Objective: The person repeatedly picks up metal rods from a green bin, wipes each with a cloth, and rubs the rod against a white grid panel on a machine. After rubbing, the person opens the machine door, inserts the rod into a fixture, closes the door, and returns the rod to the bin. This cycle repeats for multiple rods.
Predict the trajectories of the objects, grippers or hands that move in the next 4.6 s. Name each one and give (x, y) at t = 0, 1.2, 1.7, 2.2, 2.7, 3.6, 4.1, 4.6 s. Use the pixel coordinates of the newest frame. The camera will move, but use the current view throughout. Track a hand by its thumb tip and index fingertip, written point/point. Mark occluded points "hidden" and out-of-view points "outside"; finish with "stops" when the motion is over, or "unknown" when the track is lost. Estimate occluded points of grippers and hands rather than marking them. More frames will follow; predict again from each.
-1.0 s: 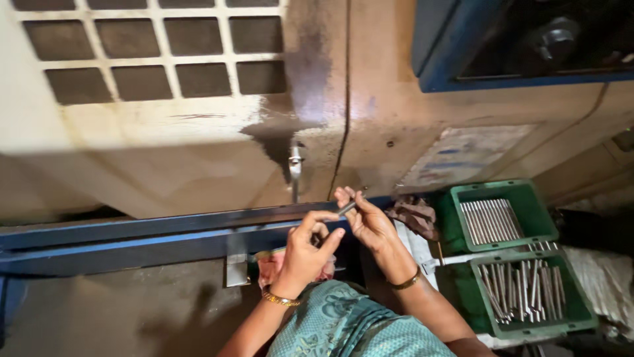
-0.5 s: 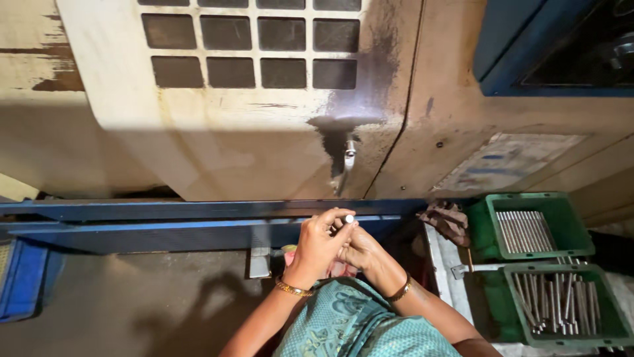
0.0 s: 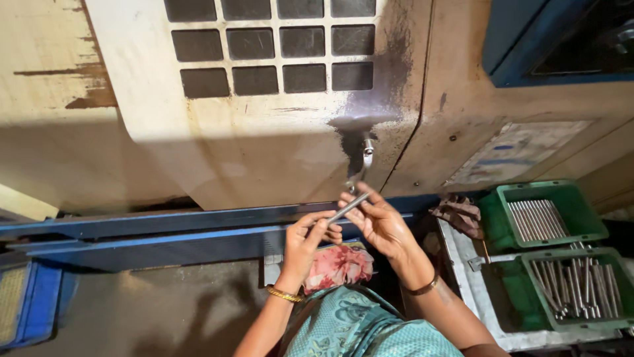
metal rod: (346, 209) (356, 199) (375, 198) (442, 137) (461, 76) (446, 83) (444, 84) (455, 78)
left hand: (327, 222)/(334, 215) (335, 232)/(328, 231) (387, 221)/(388, 213) (389, 133)/(398, 122) (420, 56)/(414, 17) (415, 67)/(416, 53) (411, 66)/(408, 59) (412, 62)/(411, 27)
right hand: (364, 201)/(358, 187) (369, 187)/(377, 161) (364, 201)/(358, 183) (425, 129)/(423, 110) (444, 55)/(449, 37) (425, 88)/(431, 71) (421, 84)/(431, 70) (441, 59)/(457, 36)

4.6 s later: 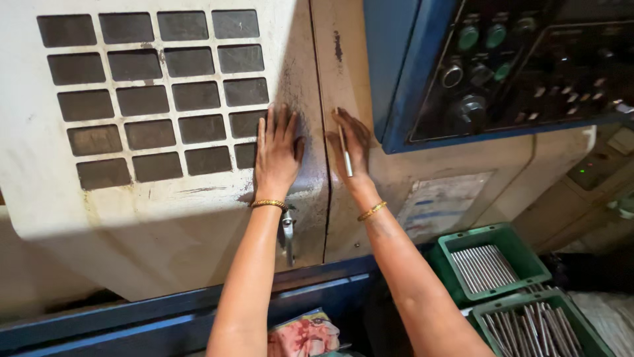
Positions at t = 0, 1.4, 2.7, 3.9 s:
metal rod: (345, 151) (332, 173) (339, 174) outside
left hand: (302, 140)/(294, 111) (305, 216)/(296, 178) (303, 225)/(297, 179) outside
right hand: (330, 135)/(337, 116) (321, 153)/(326, 134) (319, 155)/(327, 128) outside

